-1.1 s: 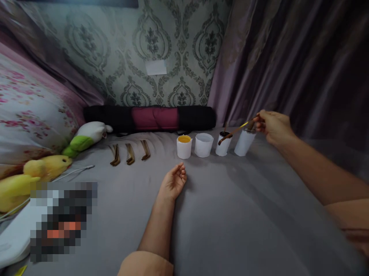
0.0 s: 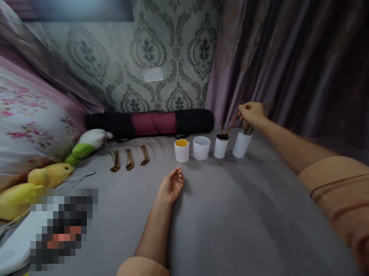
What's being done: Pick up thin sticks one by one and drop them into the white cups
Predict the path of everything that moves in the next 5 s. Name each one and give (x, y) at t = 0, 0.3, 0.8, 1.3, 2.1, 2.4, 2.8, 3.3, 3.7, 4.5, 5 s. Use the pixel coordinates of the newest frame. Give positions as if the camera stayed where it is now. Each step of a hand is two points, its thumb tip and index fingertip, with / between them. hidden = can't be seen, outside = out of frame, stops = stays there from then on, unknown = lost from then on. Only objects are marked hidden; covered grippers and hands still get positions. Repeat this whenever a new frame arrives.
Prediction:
thin golden-brown stick: (232, 125) (228, 127) (225, 130) (224, 131) (221, 131) (221, 131) (222, 130) hidden hidden hidden hidden
right hand: (240, 107)/(238, 111) (232, 113)/(231, 117) (225, 122)/(226, 124) (224, 124)/(224, 127) (221, 124)/(220, 126) (222, 124)/(220, 127) (222, 124)/(221, 127) (230, 122)/(227, 125) (228, 122)/(226, 127) (204, 153)/(203, 159) (197, 160)/(197, 167)

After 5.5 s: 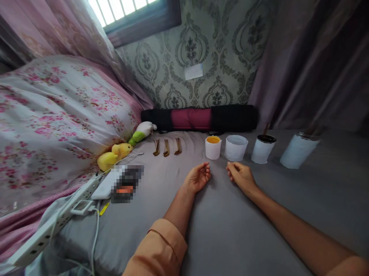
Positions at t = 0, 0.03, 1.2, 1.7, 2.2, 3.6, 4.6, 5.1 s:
left hand: (205, 164)/(207, 164) (206, 164)/(207, 164) (199, 157)/(198, 157) unknown

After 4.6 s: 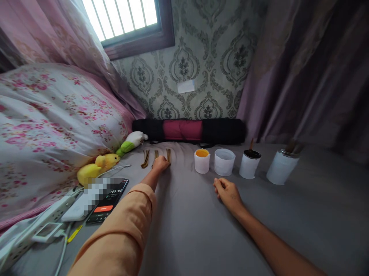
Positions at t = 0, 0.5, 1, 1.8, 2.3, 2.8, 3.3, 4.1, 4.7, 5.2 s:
thin golden-brown stick: hidden hidden (168, 155) (173, 159) (174, 160) (176, 162) (181, 164) (186, 162) (195, 157) (210, 158)

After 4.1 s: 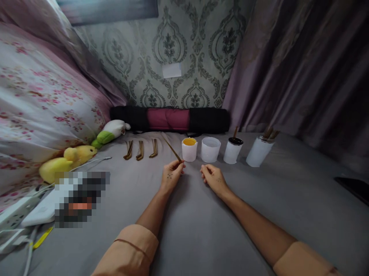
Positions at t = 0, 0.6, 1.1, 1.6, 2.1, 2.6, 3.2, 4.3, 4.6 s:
thin golden-brown stick: (174, 151) (183, 145) (198, 146) (207, 155) (210, 159) (212, 159) (213, 161) (217, 161) (218, 160)
left hand: (184, 164)/(185, 161) (187, 167)/(191, 162) (190, 169)/(195, 166) (191, 172)/(196, 168) (191, 174)/(197, 170) (191, 174)/(196, 172) (191, 173)/(195, 171) (194, 173)/(198, 170) (196, 176)/(201, 170)
right hand: (202, 166)/(201, 173) (203, 166)/(200, 171) (203, 168)/(199, 169) (203, 168)/(200, 166) (203, 169)/(200, 164) (202, 168)/(201, 164) (202, 167)/(200, 165) (206, 165)/(205, 163) (208, 165)/(207, 163)

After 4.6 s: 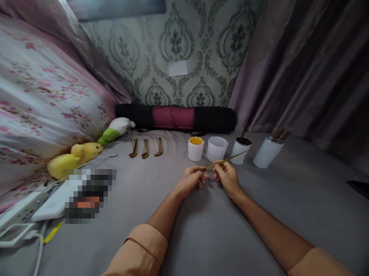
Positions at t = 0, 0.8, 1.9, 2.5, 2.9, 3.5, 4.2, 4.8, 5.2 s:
thin golden-brown stick: (226, 160) (223, 160) (222, 166) (223, 165) (223, 166) (223, 168) (223, 162) (224, 158) (238, 155)
left hand: (204, 176)/(208, 170) (207, 181)/(214, 177) (206, 182)/(212, 180) (206, 181)/(211, 178) (206, 182)/(211, 177) (206, 181)/(210, 175) (206, 178)/(208, 172) (204, 176)/(206, 171) (199, 170)/(200, 169)
right hand: (215, 165)/(215, 163) (215, 167)/(214, 167) (220, 167)/(218, 165) (228, 162)/(226, 161) (235, 158)/(232, 157) (246, 152)/(242, 155) (243, 151)/(243, 151) (244, 144)/(244, 146) (262, 138)/(261, 140)

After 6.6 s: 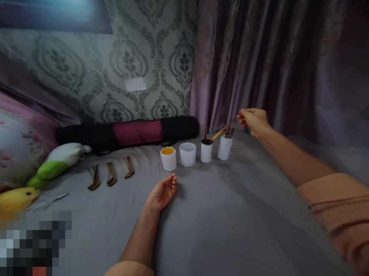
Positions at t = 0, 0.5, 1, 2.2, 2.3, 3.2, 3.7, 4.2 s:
thin golden-brown stick: (223, 130) (219, 126) (216, 129) (210, 134) (210, 134) (208, 136) stops
right hand: (241, 110)/(239, 115) (231, 107)/(229, 111) (221, 112)/(220, 115) (210, 124)/(210, 127) (210, 125)/(210, 127) (207, 130)/(208, 133) stops

